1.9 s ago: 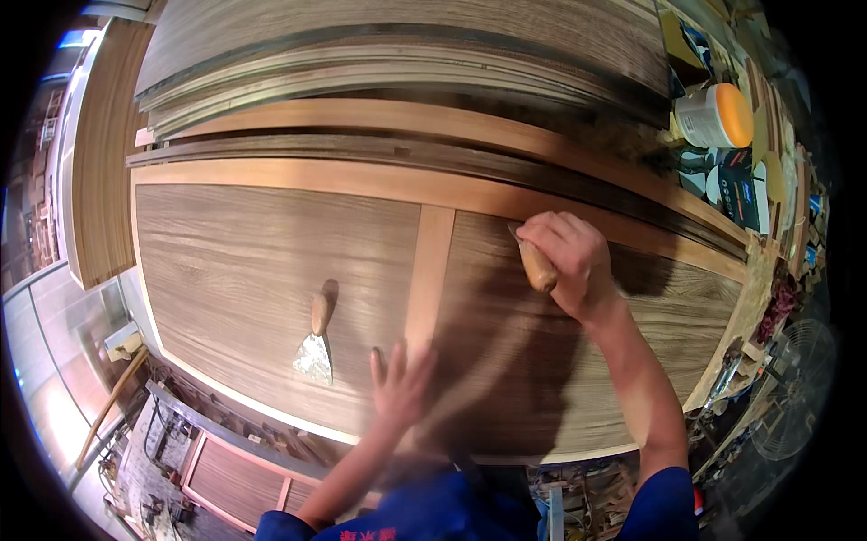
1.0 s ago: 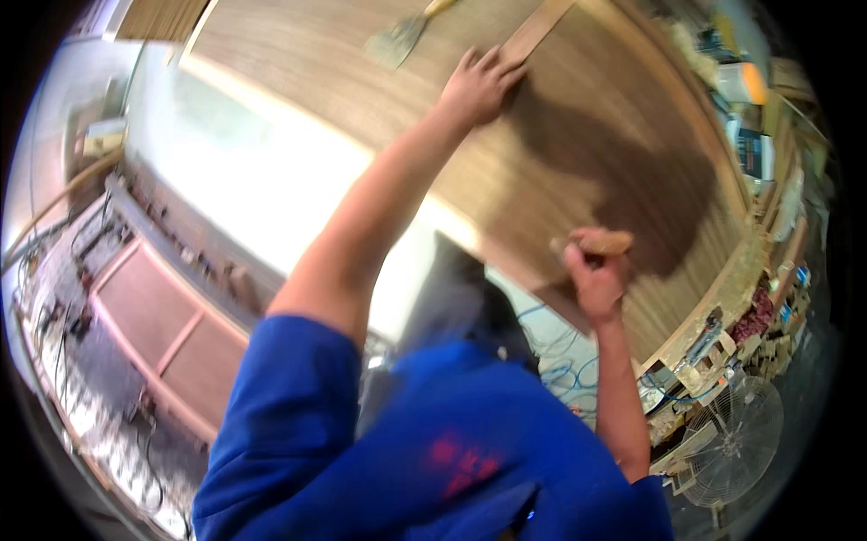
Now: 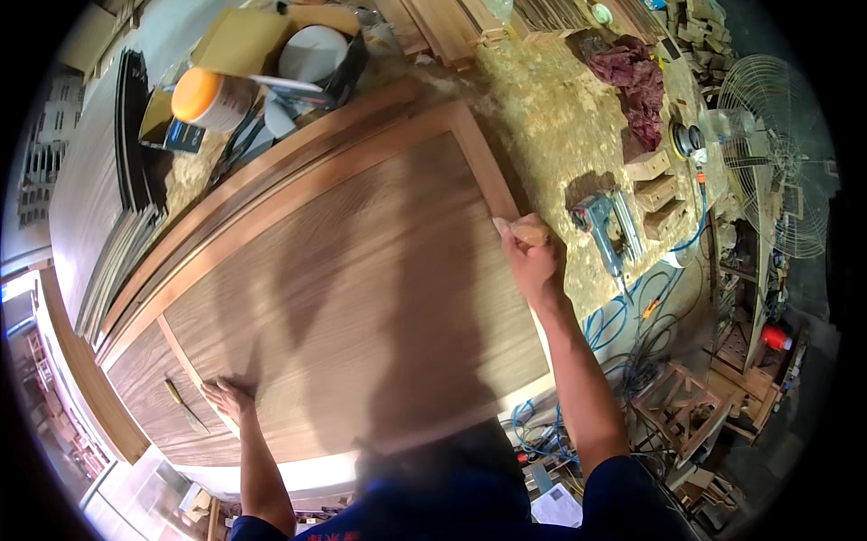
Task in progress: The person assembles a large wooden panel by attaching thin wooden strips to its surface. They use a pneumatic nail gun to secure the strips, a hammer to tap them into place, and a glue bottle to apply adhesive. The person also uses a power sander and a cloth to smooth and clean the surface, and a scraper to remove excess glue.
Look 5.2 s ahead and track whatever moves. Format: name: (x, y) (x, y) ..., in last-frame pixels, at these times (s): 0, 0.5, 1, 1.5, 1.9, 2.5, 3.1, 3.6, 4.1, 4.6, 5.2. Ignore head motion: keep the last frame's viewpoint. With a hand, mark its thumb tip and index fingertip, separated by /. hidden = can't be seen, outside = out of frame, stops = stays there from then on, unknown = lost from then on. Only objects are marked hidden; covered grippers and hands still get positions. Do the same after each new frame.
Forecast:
narrow scraper with wooden handle: (520, 231) (518, 231) (499, 259) (485, 257) stops
gray and red pneumatic nail gun: (606, 230) (606, 230) (606, 230) (631, 213) (367, 376) (244, 415) (329, 487) (235, 431) (176, 325) (169, 325) (167, 325)
left hand: (218, 378)/(202, 383) (215, 389)/(205, 385) (219, 382)/(200, 386) (236, 373)/(213, 377) (241, 385)/(220, 363) (239, 386)/(218, 366) (221, 362)/(200, 344) (227, 374)/(205, 357) (245, 389)/(221, 366) (249, 392)/(228, 369) (249, 393)/(229, 370)
right hand: (504, 229)/(511, 236) (509, 236)/(518, 237) (489, 268)/(493, 269) (627, 232)/(636, 215) (381, 401)/(392, 390) (260, 436)/(267, 429) (349, 496)/(353, 488) (257, 440)/(264, 427) (195, 340)/(199, 326) (186, 342)/(189, 327) (185, 342)/(187, 334)

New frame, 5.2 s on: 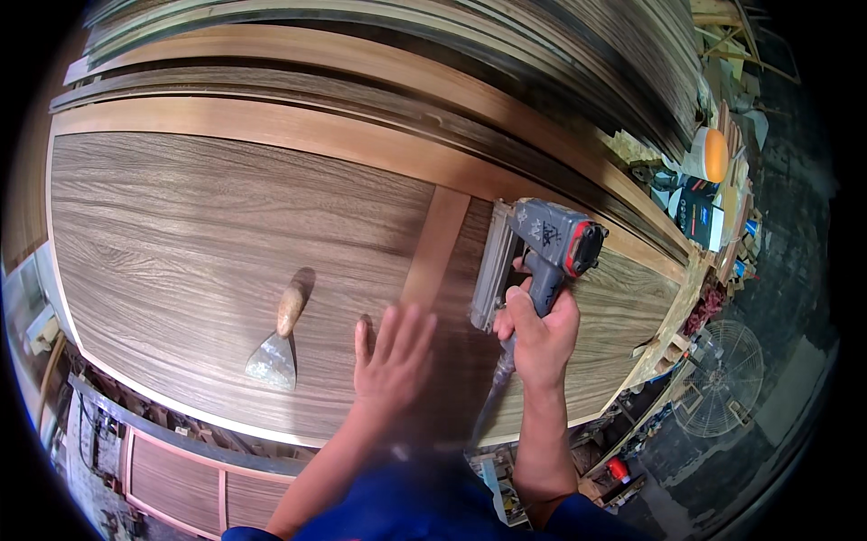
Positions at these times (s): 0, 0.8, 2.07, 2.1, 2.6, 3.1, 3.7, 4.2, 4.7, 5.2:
narrow scraper with wooden handle: (645, 346) (645, 346) (645, 346) (645, 346) (645, 346) (645, 346) (651, 344) (611, 349) (578, 416) (575, 419)
wide scraper with wooden handle: (279, 339) (279, 339) (468, 377) (497, 383) (577, 422) (567, 414) (663, 331) stops
gray and red pneumatic nail gun: (536, 257) (520, 268) (539, 455) (543, 458) (554, 466) (561, 461) (556, 462) (554, 458) stops
left hand: (424, 354)/(430, 318) (426, 353)/(431, 318) (449, 370)/(438, 346) (478, 378)/(470, 359) (577, 420)/(579, 416) (569, 415)/(572, 411) (641, 340)/(648, 326) (584, 367)/(582, 359) (577, 412)/(573, 408) (574, 412)/(572, 410)
right hand: (514, 290)/(518, 279) (498, 304)/(497, 280) (531, 476)/(535, 466) (535, 477)/(539, 468) (546, 478)/(546, 474) (554, 473)/(555, 470) (549, 474)/(550, 468) (545, 472)/(547, 466) stops

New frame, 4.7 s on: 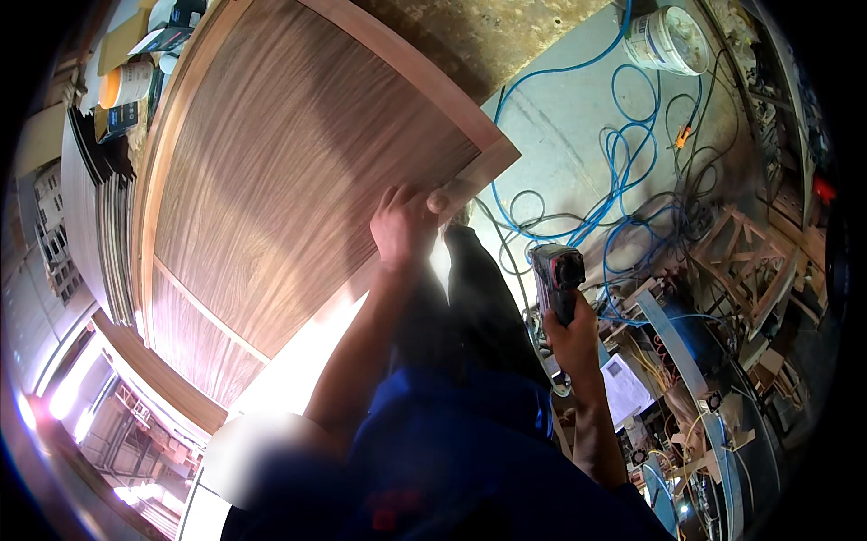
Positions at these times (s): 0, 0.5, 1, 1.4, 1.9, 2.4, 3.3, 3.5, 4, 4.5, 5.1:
narrow scraper with wooden handle: (433, 202) (440, 209) (421, 190) (474, 207) (515, 242) (287, 114) (290, 101) (289, 99) (284, 105) (281, 107) (247, 96)
gray and red pneumatic nail gun: (557, 277) (558, 276) (562, 267) (571, 133) outside outside outside outside outside outside outside
left hand: (434, 195)/(436, 192) (441, 198)/(441, 195) (438, 189)/(429, 192) (460, 218)/(465, 204) (489, 240)/(496, 212) (307, 102)/(294, 92) (308, 94)/(295, 86) (308, 93)/(293, 85) (304, 92)/(291, 85) (301, 91)/(289, 84) (283, 90)/(267, 77)
right hand: (546, 314)/(554, 301) (548, 312)/(556, 298) (552, 303)/(557, 287) (564, 173)/(563, 156) outside outside outside outside outside outside (416, 25)/(414, 7)

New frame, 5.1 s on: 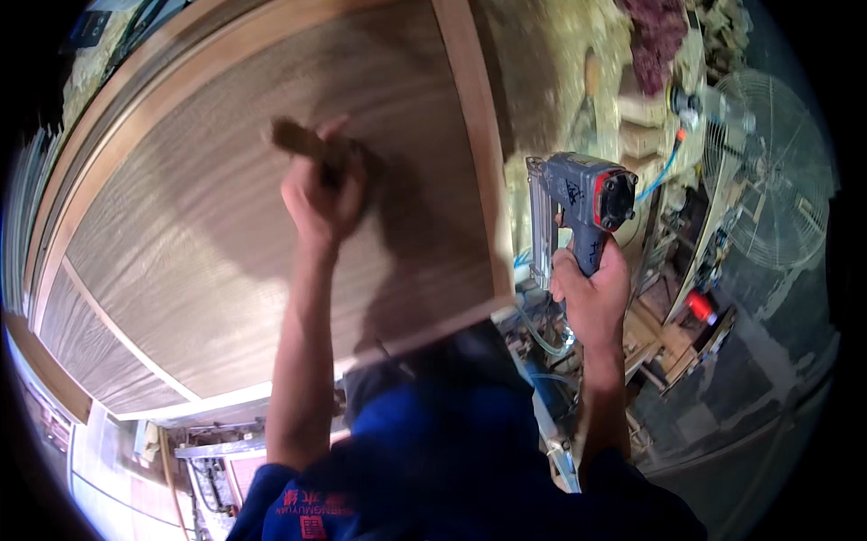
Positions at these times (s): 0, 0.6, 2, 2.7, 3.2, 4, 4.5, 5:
narrow scraper with wooden handle: (312, 145) (444, 214) (441, 196) (439, 200) (442, 196) (450, 197) (453, 197) (455, 188)
gray and red pneumatic nail gun: (578, 210) (559, 308) (511, 318) (509, 322) (514, 328) (511, 326) (500, 332) (508, 343)
left hand: (350, 154)/(342, 125) (465, 222)/(460, 202) (472, 196)/(470, 179) (475, 199)/(470, 181) (474, 199)/(474, 182) (479, 202)/(476, 186) (480, 202)/(479, 186) (480, 196)/(479, 176)
right hand: (557, 252)/(560, 221) (547, 338)/(550, 323) (517, 338)/(520, 315) (513, 340)/(520, 315) (514, 356)/(521, 339) (506, 356)/(513, 343) (498, 359)/(501, 340) (504, 367)/(511, 346)

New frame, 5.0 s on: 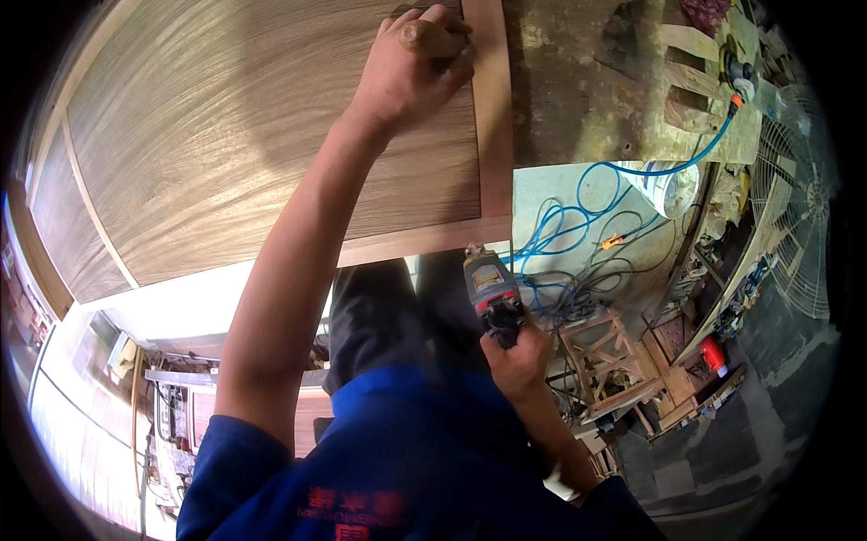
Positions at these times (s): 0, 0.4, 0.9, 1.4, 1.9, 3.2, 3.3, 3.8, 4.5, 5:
narrow scraper with wooden handle: (435, 38) (402, 163) (199, 330) (177, 292) (176, 292) (195, 285) (217, 280) (233, 283) (220, 245) (226, 245)
gray and red pneumatic nail gun: (493, 293) (498, 288) (198, 281) (142, 277) (140, 278) (287, 320) (305, 315) (294, 297) (286, 294) (301, 292)
left hand: (468, 52)/(468, 28) (393, 172)/(380, 142) (204, 328)/(194, 316) (174, 290)/(180, 284) (172, 289)/(180, 284) (189, 281)/(188, 273) (207, 273)/(208, 265) (221, 273)/(219, 271) (220, 261)/(221, 256) (223, 260)/(222, 255)
right hand: (481, 326)/(496, 299) (482, 322)/(491, 305) (211, 313)/(212, 308) (155, 299)/(152, 288) (153, 302)/(149, 287) (287, 351)/(291, 332) (304, 348)/(306, 327) (292, 329)/(297, 309) (287, 325)/(287, 304) (297, 323)/(300, 303)

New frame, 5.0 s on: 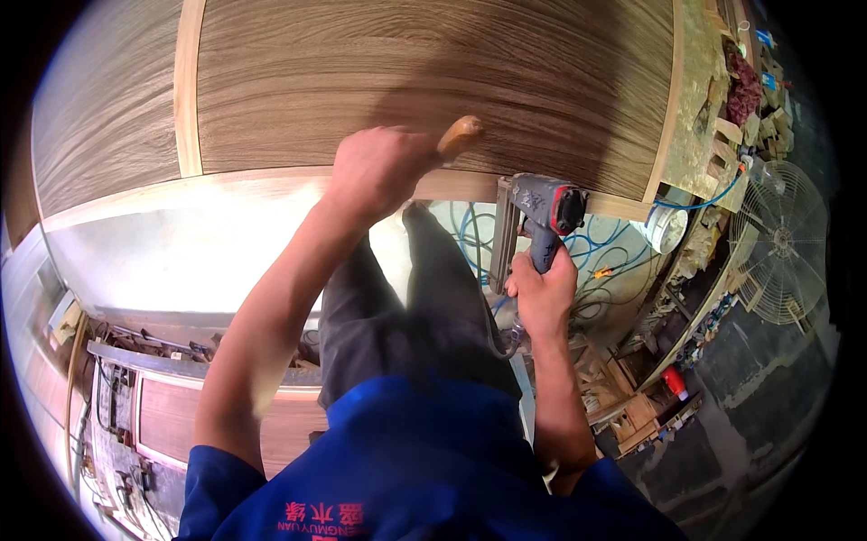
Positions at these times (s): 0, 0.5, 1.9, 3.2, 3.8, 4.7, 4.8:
narrow scraper with wooden handle: (448, 145) (414, 152) outside outside (220, 208) (163, 178) (148, 167)
gray and red pneumatic nail gun: (538, 219) (614, 207) outside outside outside (163, 31) (163, 31)
left hand: (432, 162)/(423, 157) (401, 141)/(409, 139) outside outside (219, 227)/(225, 206) (117, 206)/(130, 211) (113, 201)/(124, 205)
right hand: (516, 254)/(520, 234) (575, 251)/(577, 236) outside (558, 44)/(571, 32) (376, 53)/(380, 6) (157, 181)/(155, 180) (144, 178)/(143, 176)

